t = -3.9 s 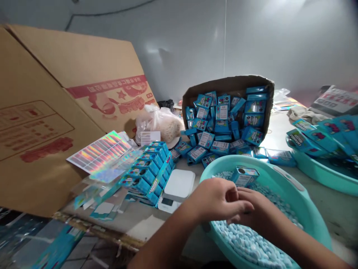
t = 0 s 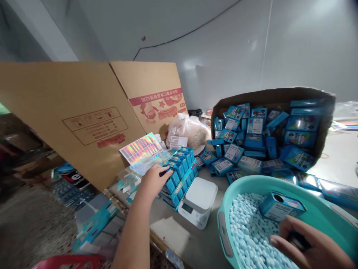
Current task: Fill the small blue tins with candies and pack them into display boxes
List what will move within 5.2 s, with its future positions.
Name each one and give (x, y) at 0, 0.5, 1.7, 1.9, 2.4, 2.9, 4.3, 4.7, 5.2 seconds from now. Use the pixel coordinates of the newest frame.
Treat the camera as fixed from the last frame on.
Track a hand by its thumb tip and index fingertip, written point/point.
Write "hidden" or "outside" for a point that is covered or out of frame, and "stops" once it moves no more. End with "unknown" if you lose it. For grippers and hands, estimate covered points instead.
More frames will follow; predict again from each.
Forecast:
handful of dark blue caps: (298, 241) (299, 236) (290, 242) (285, 241) (293, 244) (290, 244) (290, 251) stops
small dark blue cap: (165, 172) (171, 177) hidden hidden hidden hidden hidden hidden hidden
left hand: (172, 170)/(171, 168) (176, 174)/(174, 173) (291, 242)/(277, 234) (281, 247)/(274, 231) (190, 178)/(189, 174) (169, 183)/(170, 178) (176, 179)/(167, 177) stops
right hand: (266, 233)/(285, 245) (265, 227)/(286, 241) (263, 252)/(279, 239) (267, 251)/(275, 240) (270, 236)/(282, 246) (265, 236)/(280, 248) (274, 251)/(274, 249) stops

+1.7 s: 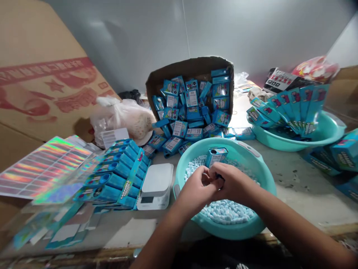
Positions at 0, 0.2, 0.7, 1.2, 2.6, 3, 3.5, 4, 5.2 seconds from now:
left hand: (220, 180)/(213, 179) (216, 186)/(212, 178) (128, 175)/(128, 171) (102, 195)/(103, 188) (116, 183)/(97, 189) (114, 184)/(100, 192) (114, 186)/(100, 191) (114, 186)/(100, 192) (115, 181)/(105, 181)
right hand: (207, 197)/(214, 182) (210, 194)/(213, 184) (210, 183)/(217, 184) (207, 185)/(216, 187) (215, 190)/(216, 188) stops

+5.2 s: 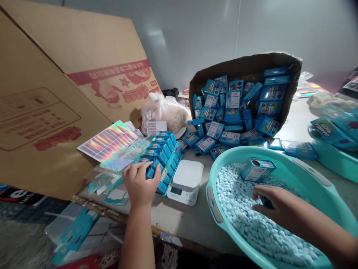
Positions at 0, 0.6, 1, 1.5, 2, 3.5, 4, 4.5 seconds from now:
left hand: (158, 165)/(152, 163) (157, 165)/(153, 166) (157, 157)/(154, 160) (164, 152)/(158, 155) (168, 147)/(164, 146) unknown
right hand: (254, 205)/(254, 203) (254, 205)/(254, 203) (254, 204)/(252, 200) (256, 205)/(254, 198) (256, 208)/(255, 203) (257, 211)/(252, 199) (262, 212)/(257, 207) (261, 211)/(254, 201)

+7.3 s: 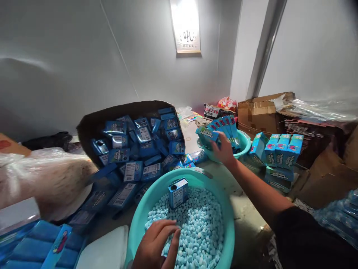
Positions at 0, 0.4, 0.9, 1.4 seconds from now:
empty blue display box: (208, 137) (115, 199) (36, 240) outside
left hand: (173, 233)/(176, 226) (141, 224)/(113, 210) unknown
right hand: (210, 141)/(210, 133) (134, 187)/(140, 183) (158, 211)/(154, 202) (181, 193)/(173, 192)

